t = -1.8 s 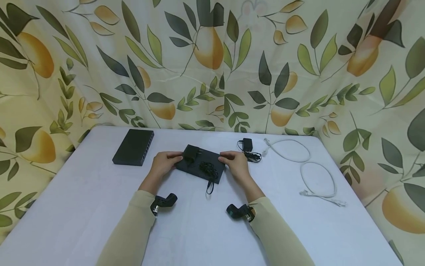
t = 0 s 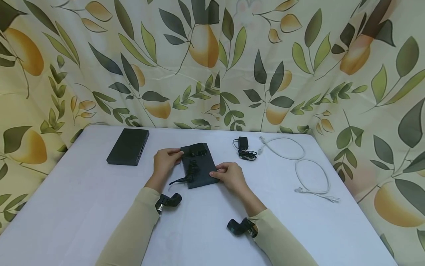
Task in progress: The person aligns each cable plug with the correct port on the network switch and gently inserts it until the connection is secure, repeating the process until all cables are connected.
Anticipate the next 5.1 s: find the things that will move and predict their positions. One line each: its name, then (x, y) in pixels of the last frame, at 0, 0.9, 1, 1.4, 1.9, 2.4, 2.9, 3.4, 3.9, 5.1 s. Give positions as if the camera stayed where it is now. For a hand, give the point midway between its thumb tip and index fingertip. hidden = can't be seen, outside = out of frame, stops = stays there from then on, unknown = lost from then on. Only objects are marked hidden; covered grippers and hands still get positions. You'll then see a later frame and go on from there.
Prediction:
white ethernet cable: (313, 180) (313, 180) (313, 180) (313, 180) (313, 180) (313, 180) (313, 180) (313, 180) (313, 180) (306, 167)
right hand: (220, 171) (218, 176) (218, 176) (217, 177) (218, 174) (220, 172) (244, 172) (289, 177) (308, 182) (308, 192)

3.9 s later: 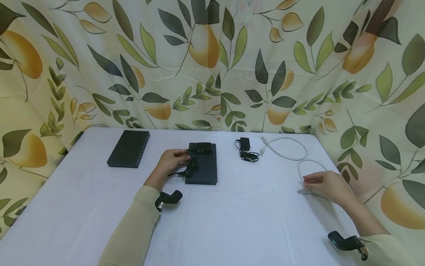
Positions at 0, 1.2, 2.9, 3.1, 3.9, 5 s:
white ethernet cable: (313, 168) (312, 172) (296, 165) (291, 164) (268, 160) (254, 157)
right hand: (311, 184) (311, 193) (276, 185) (271, 184) (248, 182) (235, 180)

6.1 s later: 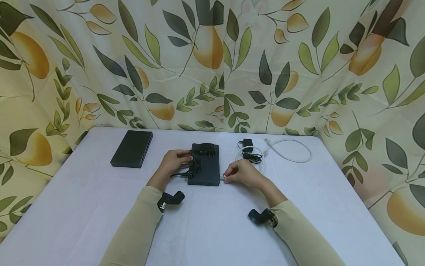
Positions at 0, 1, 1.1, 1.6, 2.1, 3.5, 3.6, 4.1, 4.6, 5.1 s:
white ethernet cable: (250, 157) (248, 157) (246, 157) (244, 157) (244, 157) (246, 160) (246, 159) (243, 165) stops
right hand: (232, 179) (232, 178) (231, 178) (230, 178) (231, 178) (230, 178) (230, 178) (246, 164) (266, 162) (263, 165)

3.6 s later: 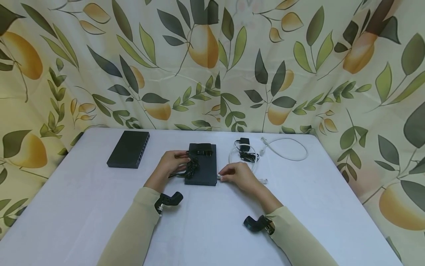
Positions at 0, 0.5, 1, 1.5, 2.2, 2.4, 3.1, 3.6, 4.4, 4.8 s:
black network switch with power adapter: (201, 165) (201, 165) (201, 165) (201, 165) (195, 166) stops
white ethernet cable: (242, 158) (240, 164) (240, 164) (239, 165) (227, 168) (226, 167) (225, 168) (210, 147) stops
left hand: (196, 157) (197, 156) (196, 156) (196, 156) (190, 156) stops
right hand: (227, 177) (243, 163) (263, 160) (259, 163) (247, 163) (245, 162) (243, 161) (241, 153) (216, 163) (213, 161)

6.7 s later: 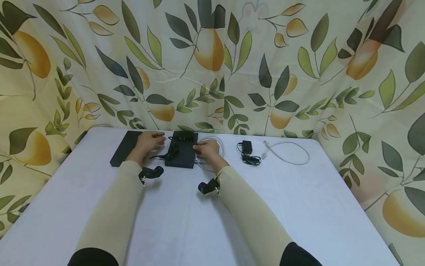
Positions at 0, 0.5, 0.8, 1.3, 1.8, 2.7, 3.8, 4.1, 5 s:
black network switch: (128, 148) (128, 148) (132, 149) (131, 155) (129, 166) (127, 184) (143, 190) (151, 192) (178, 199)
left hand: (170, 136) (129, 141) (129, 141) (128, 148) (127, 158) (125, 174) (140, 180) (148, 181) (175, 189)
right hand: (202, 146) (202, 146) (202, 146) (202, 146) (202, 145) (202, 146) (212, 151) (212, 167) (216, 189)

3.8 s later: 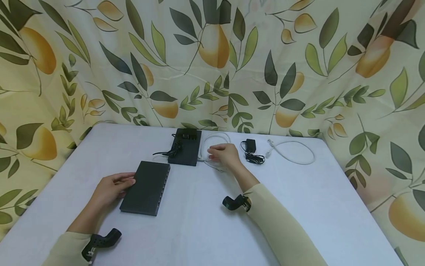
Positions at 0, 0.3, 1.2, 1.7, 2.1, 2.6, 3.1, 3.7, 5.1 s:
black network switch: (145, 188) (154, 190) (181, 196) (197, 199) (201, 199) (208, 199) (213, 200) stops
left hand: (143, 178) (151, 179) (178, 186) (193, 187) (198, 187) (204, 188) (207, 187) (178, 139) (184, 147)
right hand: (216, 149) (215, 165) (219, 188) (223, 191) (227, 190) (232, 191) (237, 192) stops

